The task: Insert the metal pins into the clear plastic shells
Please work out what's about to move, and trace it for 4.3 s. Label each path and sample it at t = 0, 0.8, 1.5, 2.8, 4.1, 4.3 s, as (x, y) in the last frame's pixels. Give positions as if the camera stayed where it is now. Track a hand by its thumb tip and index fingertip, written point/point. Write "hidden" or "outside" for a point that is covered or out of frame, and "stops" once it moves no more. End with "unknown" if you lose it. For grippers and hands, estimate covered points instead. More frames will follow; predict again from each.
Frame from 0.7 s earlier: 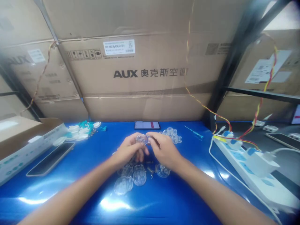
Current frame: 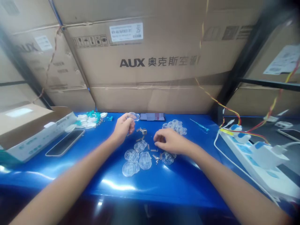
clear plastic shell: (134, 117) (143, 125) (150, 131) (151, 127) (149, 128) (148, 126)
left hand: (134, 122)/(135, 119) (144, 129)/(146, 128) (153, 134)/(153, 134) (152, 132)/(152, 132) (155, 132)/(155, 127) (153, 130)/(152, 126)
right hand: (158, 143)/(156, 145) (159, 133)/(159, 134) (156, 130)/(159, 131) (155, 127)/(157, 125) (153, 130)/(154, 132) (153, 129)/(153, 132)

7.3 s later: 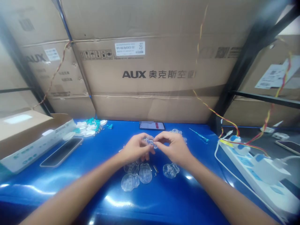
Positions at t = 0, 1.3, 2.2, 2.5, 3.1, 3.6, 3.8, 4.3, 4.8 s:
clear plastic shell: (150, 142) (152, 142) (155, 136) (167, 137) (170, 139) hidden hidden hidden hidden
clear plastic shell: (171, 170) (171, 170) (171, 170) (171, 170) (171, 170) (171, 171) (171, 173) (165, 169) (156, 153)
left hand: (156, 146)/(154, 142) (152, 137)/(153, 138) (148, 135)/(149, 134) (143, 132)/(143, 131) (137, 133)/(138, 134) (135, 145)/(131, 142) (135, 144)/(132, 144) (136, 139)/(133, 141) (145, 142)/(143, 142)
right hand: (157, 142)/(154, 144) (157, 138)/(155, 139) (157, 136)/(158, 141) (169, 137)/(169, 140) (173, 140)/(174, 141) (174, 169)/(177, 165) (173, 171)/(176, 169) (169, 180)/(169, 163) (159, 160)/(157, 151)

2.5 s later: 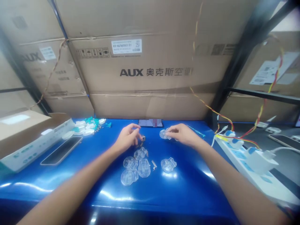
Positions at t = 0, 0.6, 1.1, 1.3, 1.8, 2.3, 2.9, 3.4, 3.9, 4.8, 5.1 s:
clear plastic shell: (168, 164) (168, 164) (168, 165) (168, 167) (163, 163) (154, 148) (146, 135) (132, 124) (133, 126) (148, 138) (148, 139)
left hand: (141, 129)/(141, 128) (136, 130)/(136, 131) (133, 142)/(130, 139) (134, 141)/(131, 141) (134, 136)/(132, 138) (143, 139)/(141, 139) (149, 135)/(147, 141) (135, 123)/(134, 130) (138, 126)/(136, 129) (152, 142)/(152, 142) (152, 142)/(152, 141)
right hand: (166, 134)/(166, 136) (171, 137)/(171, 137) (171, 164)/(174, 159) (170, 165)/(173, 164) (166, 174)/(166, 158) (156, 155)/(155, 147) (148, 140)/(149, 133) (150, 155)/(147, 152) (151, 148)/(151, 151) (152, 137)/(156, 141) (152, 137)/(156, 141)

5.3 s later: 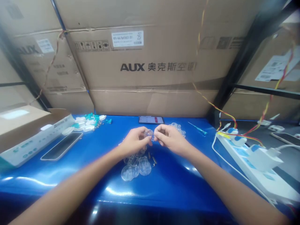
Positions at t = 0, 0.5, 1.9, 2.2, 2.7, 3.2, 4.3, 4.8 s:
clear plastic shell: (150, 134) (149, 134) (149, 140) (149, 142) (149, 143) (149, 142) (149, 143) (150, 137)
left hand: (152, 138)/(153, 138) (151, 135)/(151, 136) (153, 135)/(148, 141) (152, 137)/(148, 142) (152, 140)/(148, 144) (151, 139)/(148, 143) (150, 140)/(146, 144) (152, 132)/(148, 138)
right hand: (155, 134)/(156, 136) (157, 134)/(157, 136) (155, 143)/(153, 147) (157, 145)/(153, 149) (157, 146)/(155, 152) (156, 145)/(154, 151) (157, 147)/(152, 151) (155, 137)/(150, 137)

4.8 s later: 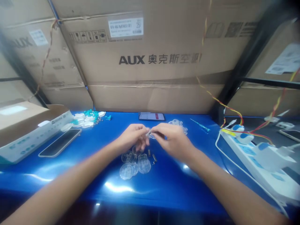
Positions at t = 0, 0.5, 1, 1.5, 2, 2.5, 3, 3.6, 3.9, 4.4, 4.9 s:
clear plastic shell: (150, 134) (148, 133) (147, 130) (149, 126) (149, 125) (148, 126) (148, 126) (149, 126) (148, 127) (147, 128) (148, 130)
left hand: (152, 129)/(148, 135) (152, 128)/(148, 133) (150, 127)/(147, 131) (149, 128)/(149, 128) (150, 128)/(147, 129) (152, 129)/(148, 131) (148, 129)/(146, 130) (150, 130)/(147, 131) (151, 130)/(147, 131) (152, 130)/(150, 129) (155, 133)/(153, 131)
right hand: (155, 134)/(150, 135) (153, 134)/(151, 137) (153, 136)/(150, 136) (152, 134)/(148, 135) (153, 132)/(150, 132) (151, 132)/(150, 132) (150, 132)/(150, 136) (151, 131)/(153, 136) (151, 131)/(153, 136) (152, 130)/(152, 129) (153, 128)/(152, 130)

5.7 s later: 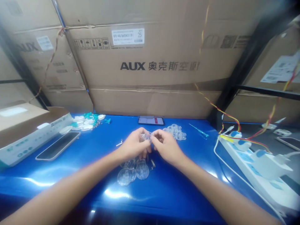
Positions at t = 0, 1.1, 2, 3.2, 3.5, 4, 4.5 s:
clear plastic shell: (146, 137) (164, 138) (142, 126) (151, 139) stops
small metal pin: (148, 159) (148, 159) (148, 159) (156, 135) hidden hidden hidden
left hand: (152, 142)/(151, 138) (144, 131)/(144, 132) (144, 127)/(143, 130) (152, 141)/(152, 142) (152, 142)/(152, 143) (153, 141)/(151, 144) (152, 140)/(153, 140)
right hand: (151, 137)/(151, 140) (167, 137)/(169, 141) (156, 157)/(153, 153) (155, 136)/(159, 139) (155, 137)/(159, 140) stops

